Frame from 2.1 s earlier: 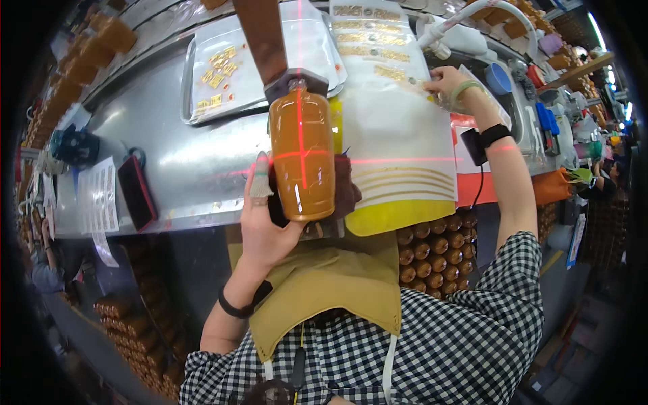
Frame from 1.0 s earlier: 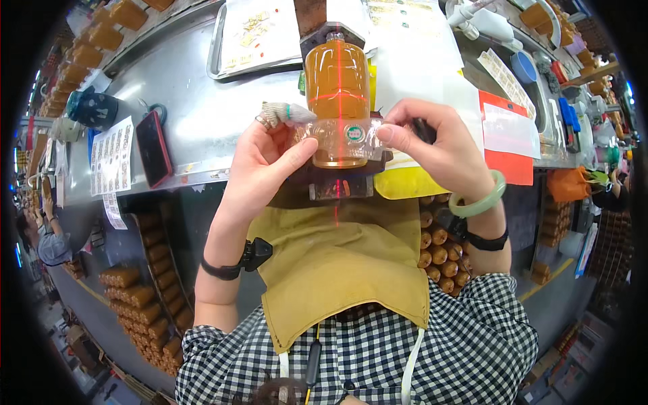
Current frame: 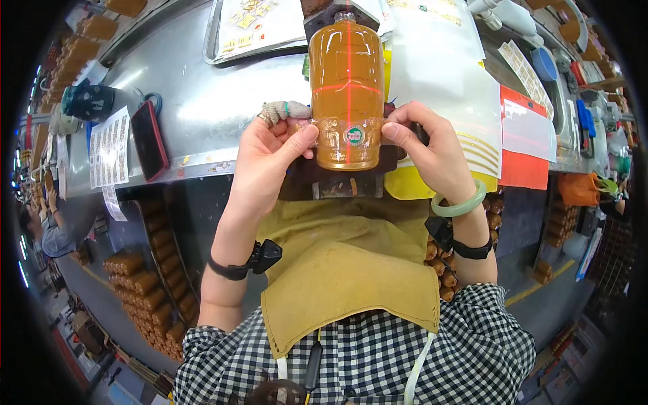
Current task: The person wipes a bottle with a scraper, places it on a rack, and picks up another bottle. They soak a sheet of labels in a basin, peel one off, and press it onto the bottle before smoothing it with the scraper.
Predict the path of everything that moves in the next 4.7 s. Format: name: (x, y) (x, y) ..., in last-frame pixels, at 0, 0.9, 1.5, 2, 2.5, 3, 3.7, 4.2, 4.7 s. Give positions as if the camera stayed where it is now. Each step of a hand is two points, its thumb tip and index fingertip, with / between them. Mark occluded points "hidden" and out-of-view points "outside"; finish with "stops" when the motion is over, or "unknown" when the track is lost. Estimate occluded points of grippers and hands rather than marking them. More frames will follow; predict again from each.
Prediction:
left hand: (311, 127)/(309, 111) (310, 129)/(307, 111) (312, 128)/(307, 113) (314, 130)/(308, 115) (317, 130)/(307, 108) (305, 128)/(299, 108) (349, 177)/(325, 124) (352, 169)/(309, 98) (344, 159)/(320, 113)
right hand: (387, 131)/(390, 127) (387, 131)/(389, 129) (387, 131)/(390, 130) (385, 132)/(389, 131) (426, 119)/(423, 93) (397, 149)/(406, 110) (350, 162)/(391, 89) (356, 157)/(390, 88) (373, 122)/(387, 88)

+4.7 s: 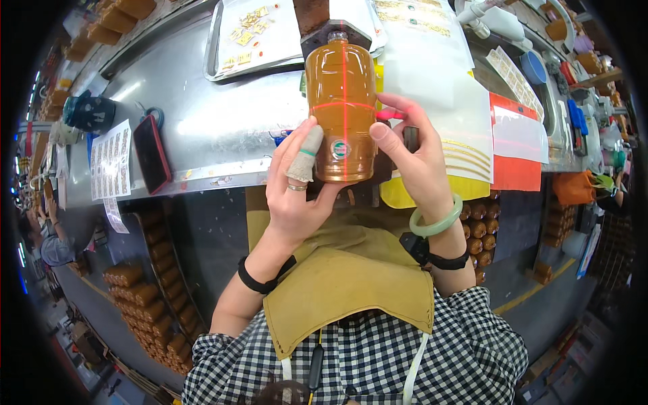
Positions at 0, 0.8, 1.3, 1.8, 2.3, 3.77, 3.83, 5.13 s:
dark green scraper: (409, 139) (400, 141) (400, 148) (407, 138) (397, 143) (391, 165) (393, 164) (419, 146)
gold decal strip with green emblem: (340, 150) (338, 150) (341, 147) (342, 146) (328, 147) (351, 143) stops
left hand: (340, 171)/(317, 129) (325, 170)/(321, 140) (325, 173)/(313, 139) (321, 173)/(310, 139) (336, 171)/(312, 133) (346, 177)/(308, 112) (352, 179)/(310, 109) (356, 159)/(313, 99)
right hand: (366, 136)/(378, 103) (358, 142)/(374, 101) (399, 120)/(395, 99) (412, 121)/(414, 109) (404, 126)/(402, 112) (400, 150)/(397, 136) (399, 148)/(397, 134) (433, 128)/(432, 114)

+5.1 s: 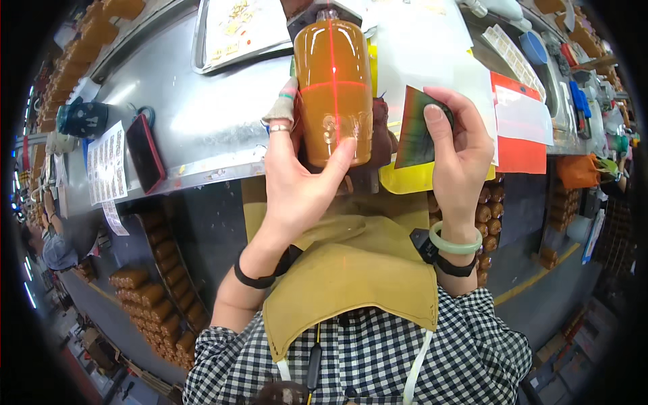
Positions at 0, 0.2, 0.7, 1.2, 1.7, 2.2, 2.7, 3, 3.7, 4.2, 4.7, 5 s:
dark green scraper: (418, 127) (411, 140) (405, 142) (403, 146) (423, 114) hidden hidden hidden (330, 121) (321, 145) (364, 84) (355, 91)
gold decal strip with green emblem: (344, 128) (340, 126) (341, 128) (340, 128) (345, 128) (347, 126) (331, 129) (323, 131) hidden hidden (320, 133) (327, 129)
left hand: (350, 143)/(300, 83) (339, 141)/(299, 80) (326, 137)/(296, 80) (310, 128)/(293, 81) (324, 154)/(321, 113) (340, 157)/(284, 104) (330, 162)/(293, 112) (326, 160)/(305, 120) (333, 159)/(299, 111) (333, 161)/(293, 106) (335, 156)/(290, 96) (327, 157)/(285, 96)
right hand: (432, 106)/(430, 91) (421, 121)/(420, 106) (416, 123)/(413, 110) (414, 128)/(411, 113) (429, 114)/(440, 81) (347, 101)/(326, 77) (342, 136)/(319, 123) (344, 139)/(326, 130) (356, 124)/(351, 112) (357, 149)/(345, 143) (369, 109)/(366, 97) (368, 107)/(368, 94)

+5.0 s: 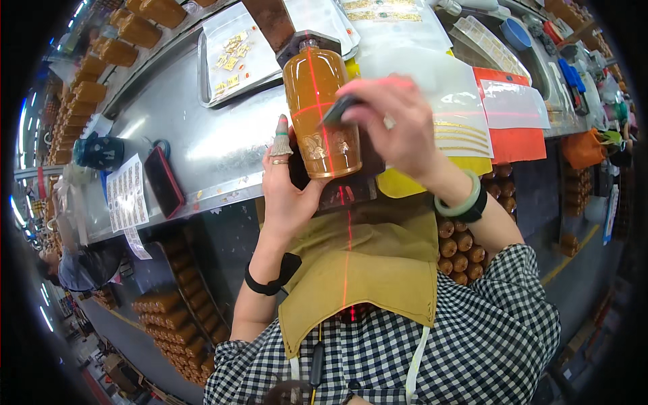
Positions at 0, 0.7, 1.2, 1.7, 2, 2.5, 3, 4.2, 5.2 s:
dark green scraper: (339, 109) (402, 99) (395, 87) hidden hidden hidden (383, 5) (355, 59) (374, 84)
gold decal strip with green emblem: (324, 146) (319, 148) (328, 152) (331, 153) (332, 156) (332, 156) (334, 158) (333, 151) (334, 151)
gold Chinese character decal: hidden hidden hidden hidden hidden (340, 23) (343, 21) (324, 102) (327, 106)
left hand: (329, 171)/(285, 120) (331, 172)/(294, 124) (326, 167)/(333, 138) (345, 185)/(295, 127) (313, 170)/(281, 126) (296, 150)/(283, 116) (339, 139)/(299, 87) (329, 118)/(292, 83) (308, 95)/(287, 75)
right hand: (353, 121)/(349, 110) (400, 112)/(405, 100) (403, 83)/(400, 62) (315, 19)/(311, 13) (279, 28)/(261, 31) (343, 21)/(360, 17) (359, 4)/(348, 2) (321, 72)/(315, 57) (337, 83)/(341, 60)

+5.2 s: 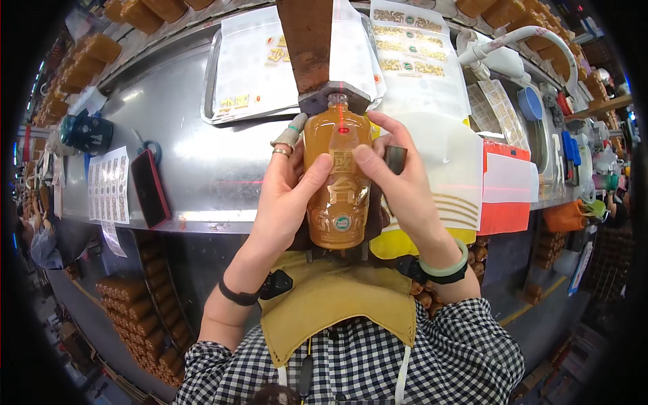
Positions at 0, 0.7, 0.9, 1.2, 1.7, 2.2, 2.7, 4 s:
dark green scraper: (395, 159) (393, 158) (394, 158) (393, 157) (388, 122) (391, 134) (393, 146) (392, 181)
left hand: (328, 159)/(306, 119) (330, 157)/(305, 115) (330, 158)/(304, 115) (332, 158)/(302, 114) (342, 164)/(303, 116) (342, 164)/(303, 117) (322, 151)/(301, 116) (343, 185)/(308, 130)
right hand: (360, 151)/(366, 119) (351, 156)/(364, 117) (351, 158)/(363, 119) (352, 153)/(364, 117) (351, 113)/(351, 116) (362, 108)/(345, 88) (359, 135)/(363, 109) (362, 185)/(370, 147)

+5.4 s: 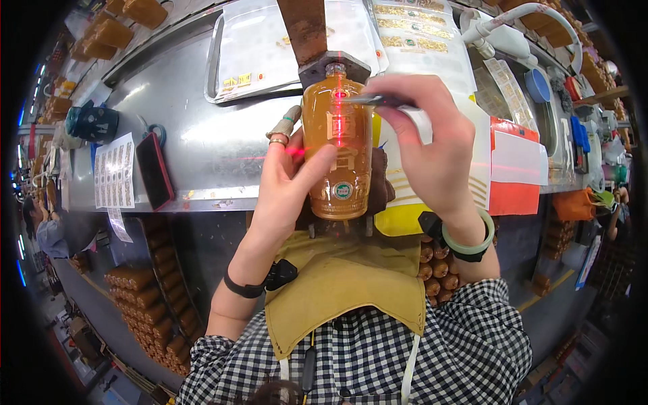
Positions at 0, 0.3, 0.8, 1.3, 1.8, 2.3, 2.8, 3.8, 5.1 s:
dark green scraper: (377, 101) (309, 216) (376, 120) (410, 127) (406, 128) (335, 100) (299, 174) hidden (356, 69)
gold Chinese character decal: (340, 135) (341, 134) (346, 135) (349, 138) (343, 139) (327, 130) (327, 130) (345, 139) (325, 136)
left hand: (329, 149)/(303, 109) (285, 128)/(307, 113) (332, 146)/(314, 111) (337, 160)/(306, 101) (332, 166)/(350, 111) (300, 89)/(320, 80) (241, 164)/(270, 107) (348, 205)/(289, 144) (335, 179)/(304, 106)
right hand: (387, 121)/(379, 94) (344, 204)/(322, 194) (376, 126)/(392, 102) (407, 128)/(423, 114) (407, 130)/(418, 111) (373, 122)/(363, 98) (330, 178)/(292, 177) (359, 106)/(342, 89) (380, 86)/(375, 69)

